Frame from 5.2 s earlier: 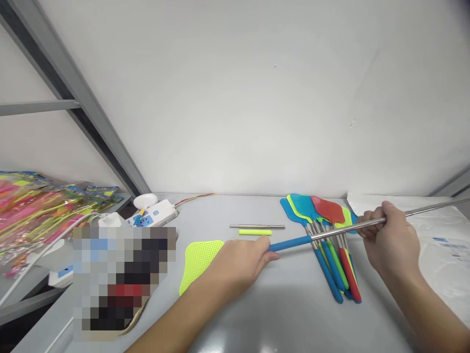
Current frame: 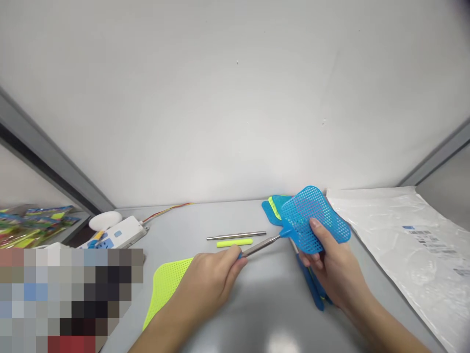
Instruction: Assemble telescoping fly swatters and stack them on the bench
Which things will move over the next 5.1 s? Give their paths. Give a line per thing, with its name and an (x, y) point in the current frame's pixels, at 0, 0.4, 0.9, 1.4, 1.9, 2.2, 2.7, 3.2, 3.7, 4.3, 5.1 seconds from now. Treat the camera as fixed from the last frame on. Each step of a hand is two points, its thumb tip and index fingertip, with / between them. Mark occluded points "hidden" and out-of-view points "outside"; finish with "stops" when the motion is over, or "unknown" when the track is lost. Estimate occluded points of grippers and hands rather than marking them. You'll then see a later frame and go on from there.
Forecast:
blue telescoping fly swatter: (273, 239) (275, 239) (287, 245) (308, 262) (321, 236) (314, 237) (311, 245) stops
telescoping metal rod: (236, 235) (236, 235) (236, 235) (236, 235) (236, 235) (236, 235) (236, 235) (257, 228) (290, 216) (274, 246) (271, 238)
neon yellow handle grip: (235, 242) (235, 242) (235, 242) (235, 242) (235, 242) (235, 242) (235, 242) (231, 251) (251, 275) (257, 285) (259, 280)
left hand: (238, 260)/(233, 273) (240, 261)/(233, 275) (265, 285)/(263, 295) (292, 321)/(302, 341) (260, 267)/(261, 284) (252, 269)/(248, 285) (239, 259)/(232, 277) (228, 258)/(226, 253) (255, 279)/(249, 271) (273, 291)/(258, 287) (267, 284)/(265, 301)
right hand: (313, 223)/(315, 236) (303, 224)/(306, 228) (285, 247)/(288, 266) (303, 241)/(301, 266) (310, 225)/(311, 231) (301, 230)/(301, 222) (300, 221)/(307, 227) (231, 243)/(235, 244) (276, 220)/(280, 219) (255, 242)/(258, 250) (254, 237)/(251, 250)

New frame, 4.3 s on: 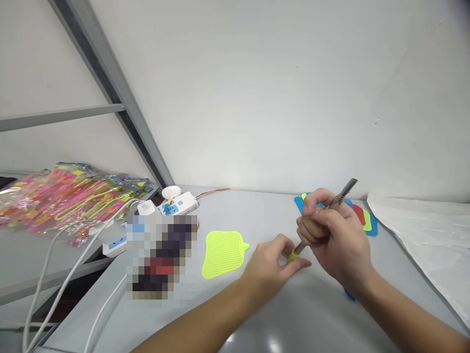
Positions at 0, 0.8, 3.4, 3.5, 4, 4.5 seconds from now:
telescoping metal rod: (325, 216) (323, 210) (258, 221) (266, 224) (299, 245) (307, 251)
neon yellow handle grip: (292, 258) (294, 255) (265, 265) (268, 268) (273, 285) (274, 288)
neon yellow swatter head: (224, 253) (224, 253) hidden (262, 203) outside (354, 216)
left hand: (310, 262)/(294, 258) (303, 257)/(300, 271) (255, 222)/(268, 239) (264, 222)/(274, 243) (299, 245)/(305, 266) (305, 254)/(311, 274)

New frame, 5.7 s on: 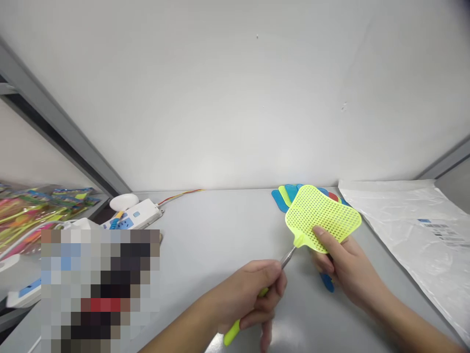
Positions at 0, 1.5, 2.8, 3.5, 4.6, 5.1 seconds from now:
telescoping metal rod: (281, 266) (254, 239) (268, 250) (300, 227) (314, 222) (340, 219)
neon yellow handle grip: (244, 318) (238, 282) (243, 296) (243, 299) (217, 313) (237, 332)
neon yellow swatter head: (321, 219) (273, 192) (299, 199) (357, 164) (415, 142) (410, 121)
left hand: (282, 262)/(284, 290) (254, 227)/(261, 250) (268, 241)/(276, 267) (281, 258)/(276, 283) (287, 253)/(272, 275) (312, 258)/(289, 286)
right hand: (315, 226)/(320, 246) (320, 214)/(328, 231) (287, 225)/(281, 237) (311, 205)/(299, 214) (304, 220)/(291, 230) (335, 207)/(341, 243)

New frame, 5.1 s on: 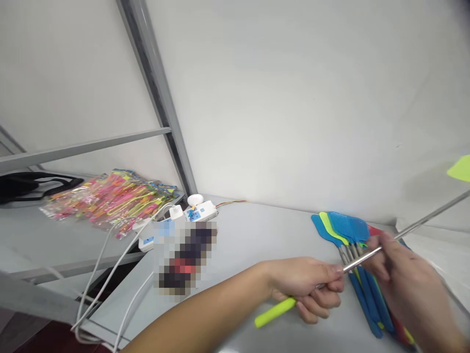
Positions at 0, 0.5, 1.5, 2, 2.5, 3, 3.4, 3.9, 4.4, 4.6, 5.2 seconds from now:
telescoping metal rod: (386, 246) (390, 254) (418, 246) (410, 243) (422, 241) (429, 261) (422, 247) (430, 256) (415, 252) (391, 254) (346, 245)
neon yellow handle grip: (281, 309) (255, 318) hidden hidden (287, 250) (296, 262) (284, 247) (283, 247) (282, 248) (281, 247) (279, 243)
neon yellow swatter head: (462, 169) hidden hidden hidden hidden hidden hidden hidden outside outside outside
left hand: (353, 271)/(328, 290) (326, 290)/(312, 310) (309, 275)/(307, 298) (298, 267)/(286, 276) (289, 253)/(282, 260) (295, 262)/(290, 266) (286, 251)/(280, 256) (284, 255)/(281, 261) (284, 251)/(276, 257) (284, 252)/(277, 258) (280, 246)/(273, 250)
right hand: (383, 237)/(388, 274) (410, 235)/(400, 248) (411, 237)/(391, 252) (373, 239)/(361, 248) (402, 231)/(380, 241) (338, 250)/(313, 248) (427, 234)/(388, 229) (390, 242)/(350, 233) (460, 232)/(408, 220) (422, 237)/(386, 229) (417, 227)/(380, 222)

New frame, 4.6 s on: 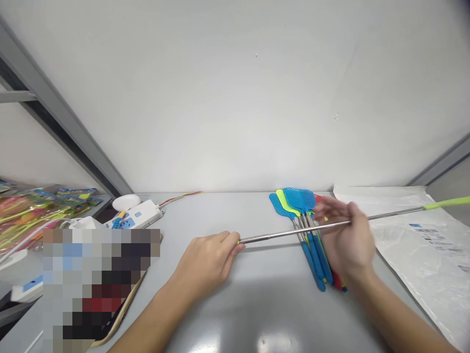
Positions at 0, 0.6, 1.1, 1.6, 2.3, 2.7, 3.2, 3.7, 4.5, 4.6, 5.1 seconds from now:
telescoping metal rod: (332, 225) (297, 224) (289, 248) (263, 226) (254, 231) (271, 239) (308, 222) (330, 214) (307, 221) (307, 219) (312, 222)
neon yellow handle grip: (237, 241) (235, 238) (235, 237) (235, 237) (235, 238) (254, 272) (299, 274) (338, 269) (304, 257) (304, 257) (316, 265)
neon yellow swatter head: (455, 202) (402, 205) (388, 242) (328, 207) (314, 214) (303, 182) (327, 168) (328, 162) (311, 174) stops
left hand: (241, 247)/(234, 255) (235, 242)/(230, 247) (259, 258)/(255, 260) (238, 241)/(236, 240) (240, 240)/(238, 241) (261, 244)/(268, 276) (313, 264)/(302, 281) (344, 247)/(354, 274) (312, 253)/(308, 270) (312, 255)/(309, 269) (322, 253)/(324, 278)
right hand: (353, 202)/(328, 201) (349, 195)/(323, 196) (307, 226)/(278, 223) (331, 209)/(323, 206) (303, 223)/(305, 243) (274, 249)/(265, 242) (307, 217)/(299, 234) (321, 205)/(332, 225) (303, 209)/(309, 232) (303, 208)/(308, 231) (303, 230)/(311, 247)

